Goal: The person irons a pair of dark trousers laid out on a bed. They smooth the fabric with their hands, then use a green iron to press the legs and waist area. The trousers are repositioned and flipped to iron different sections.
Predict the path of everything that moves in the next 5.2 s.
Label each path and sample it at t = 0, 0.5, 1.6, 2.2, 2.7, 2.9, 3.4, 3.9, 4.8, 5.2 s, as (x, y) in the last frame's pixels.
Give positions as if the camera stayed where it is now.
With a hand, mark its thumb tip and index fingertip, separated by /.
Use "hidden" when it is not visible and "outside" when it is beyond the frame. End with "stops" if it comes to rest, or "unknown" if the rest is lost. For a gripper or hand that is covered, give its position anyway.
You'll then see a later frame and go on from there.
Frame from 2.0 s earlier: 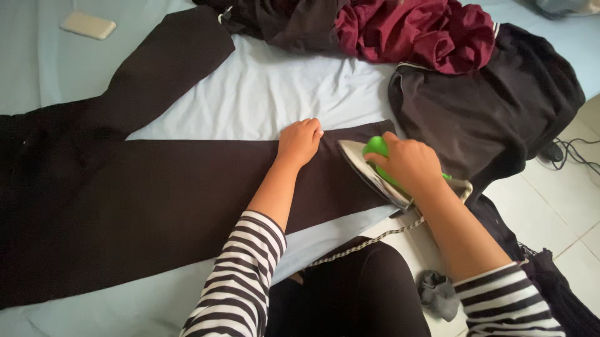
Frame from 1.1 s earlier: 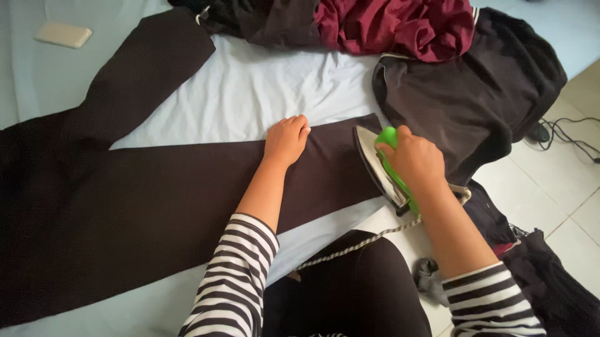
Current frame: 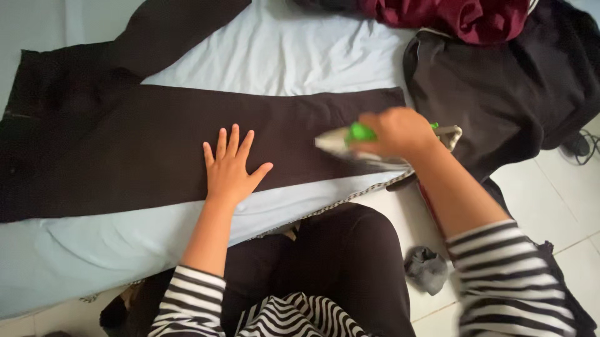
green iron: (370, 148) (366, 160) (379, 132) (381, 125) (394, 136) (401, 136) (406, 141) (408, 132) (310, 128) (235, 139)
left hand: (271, 164)/(250, 129) (272, 166)/(253, 130) (271, 164)/(251, 131) (271, 164)/(250, 131) (271, 162)/(251, 128) (271, 161)/(251, 129) (270, 162)/(249, 128) (273, 164)/(252, 130) (131, 213)/(91, 189) (130, 214)/(90, 191)
right hand: (354, 149)/(369, 130) (351, 165)/(360, 148) (357, 116)/(386, 110) (363, 114)/(388, 100) (378, 114)/(407, 106) (392, 110)/(422, 112) (400, 114)/(428, 120) (401, 105)/(429, 106) (286, 119)/(312, 104) (211, 135)/(235, 116)

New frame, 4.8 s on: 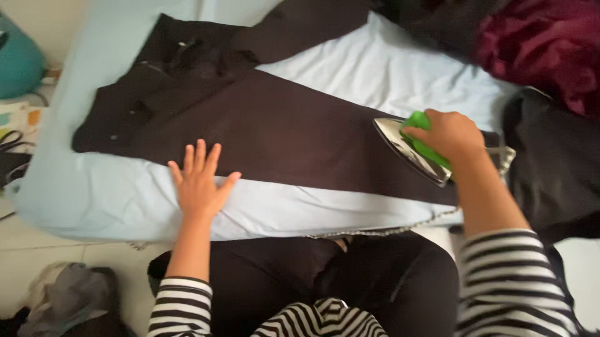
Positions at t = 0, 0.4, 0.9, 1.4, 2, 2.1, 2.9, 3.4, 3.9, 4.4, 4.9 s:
green iron: (420, 146) (322, 131) (247, 98) (210, 137) (175, 146) (171, 152) (186, 201) (77, 230) (98, 195) (99, 216) (99, 216)
left hand: (239, 175)/(216, 145) (238, 176)/(215, 146) (232, 175)/(211, 148) (230, 175)/(192, 145) (201, 179)/(147, 165) (177, 195)/(132, 180) (149, 218)/(118, 193) (136, 299)/(127, 279) (178, 280)/(161, 271) (204, 276)/(176, 267) (218, 173)/(224, 148)
right hand: (402, 132)/(427, 125) (328, 127)/(352, 117) (252, 92)/(273, 80) (243, 138)/(259, 115) (216, 140)/(235, 125) (208, 145)/(227, 130) (209, 184)/(231, 170) (110, 170)/(132, 170) (127, 154)/(128, 174) (290, 182)/(283, 159) (448, 205)/(442, 190)

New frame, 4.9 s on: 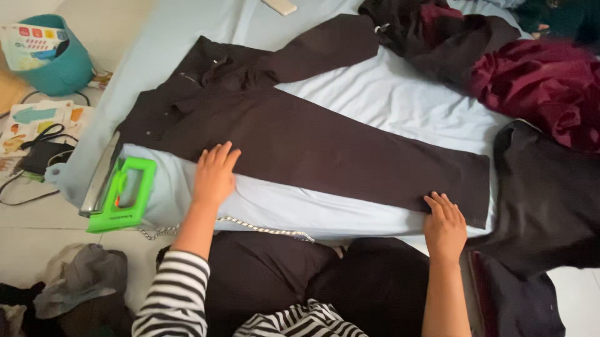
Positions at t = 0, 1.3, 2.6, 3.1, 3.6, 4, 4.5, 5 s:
dark trousers: (272, 112) (302, 156) (334, 218) (324, 226) (359, 219) (356, 98) (369, 155) (370, 143)
left hand: (230, 174)/(236, 153) (288, 175)/(296, 165) (247, 229)/(255, 216) (258, 260)/(249, 271) (277, 182)/(265, 174) (266, 207)/(268, 209) (278, 165)/(288, 167) (269, 181)/(292, 171)
right hand: (436, 213)/(430, 198) (471, 202)/(468, 192) (483, 244)/(488, 239) (398, 185)/(406, 166) (494, 158)/(512, 147) (489, 115)/(504, 110) (493, 190)/(517, 182) (361, 163)/(349, 159)

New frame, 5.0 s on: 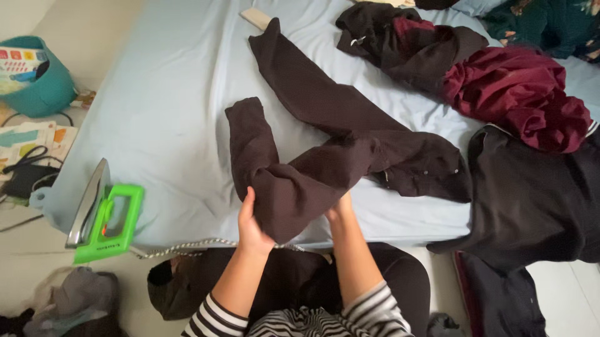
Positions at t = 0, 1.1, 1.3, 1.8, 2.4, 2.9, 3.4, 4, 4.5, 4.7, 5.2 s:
dark trousers: (352, 145) (379, 191) (371, 187) (408, 55) (392, 138) (376, 151) (351, 154) (331, 160) (357, 146) (391, 142) (391, 142)
left hand: (248, 190)/(272, 178) (257, 140)/(246, 145) (225, 137)/(233, 135) (126, 86)/(138, 77) (171, 198)/(156, 192) (164, 207)/(162, 209) (170, 229)/(164, 223) (158, 224)/(156, 226) (163, 225)/(150, 217) (177, 212)/(165, 197) (204, 199)/(187, 180)
right hand: (342, 166)/(331, 162) (480, 282)/(483, 302) (448, 255)/(471, 258) (542, 40)/(581, 16) (477, 215)/(496, 211) (401, 210)/(409, 207) (195, 188)/(185, 179) (167, 139)/(165, 138) (172, 166)/(175, 158) (276, 144)/(272, 135) (329, 159)/(342, 135)

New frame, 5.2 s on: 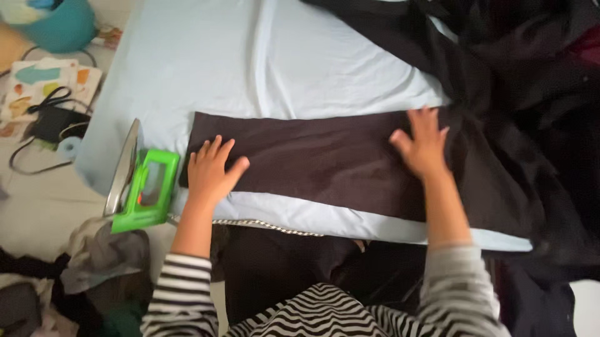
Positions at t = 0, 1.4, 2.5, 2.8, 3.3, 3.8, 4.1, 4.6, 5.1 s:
left hand: (245, 162)/(229, 138) (260, 124)/(261, 101) (253, 120)/(250, 110) (272, 153)/(253, 120) (331, 166)/(323, 133) (421, 199)/(414, 171) (374, 174)/(366, 146) (306, 135)/(273, 114) (483, 183)/(491, 155)
right hand: (391, 135)/(412, 107) (402, 178)/(421, 154) (379, 119)/(388, 107) (364, 156)/(370, 131) (345, 174)/(352, 146) (480, 170)/(507, 152) (485, 172)/(506, 155) (512, 212)/(520, 197) (566, 180)/(557, 178)

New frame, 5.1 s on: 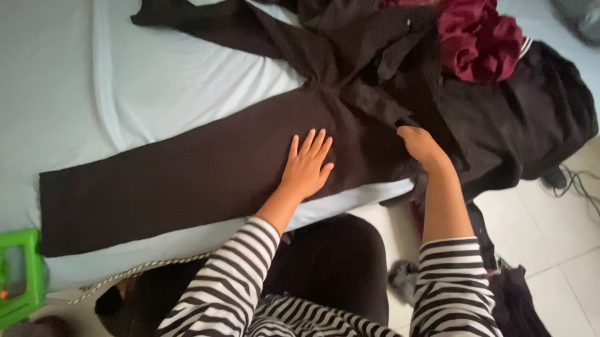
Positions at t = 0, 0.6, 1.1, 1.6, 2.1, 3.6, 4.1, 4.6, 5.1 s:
crumpled pale paper scrap: hidden hidden hidden (427, 172) hidden (363, 225) stops
left hand: (333, 164)/(331, 136) (333, 168)/(339, 145) (333, 168)/(340, 146) (333, 170)/(340, 149) (330, 166)/(337, 144) (179, 212)/(140, 178) (148, 221)/(109, 194) (75, 235)/(41, 222) (116, 246)/(86, 220)
right hand: (403, 134)/(400, 134) (375, 139)/(367, 136) (372, 139)/(365, 134) (438, 175)/(430, 171) (425, 123)/(443, 114) (294, 137)/(298, 101) (200, 222)/(186, 195) (180, 243)/(165, 218) (172, 240)/(162, 212)

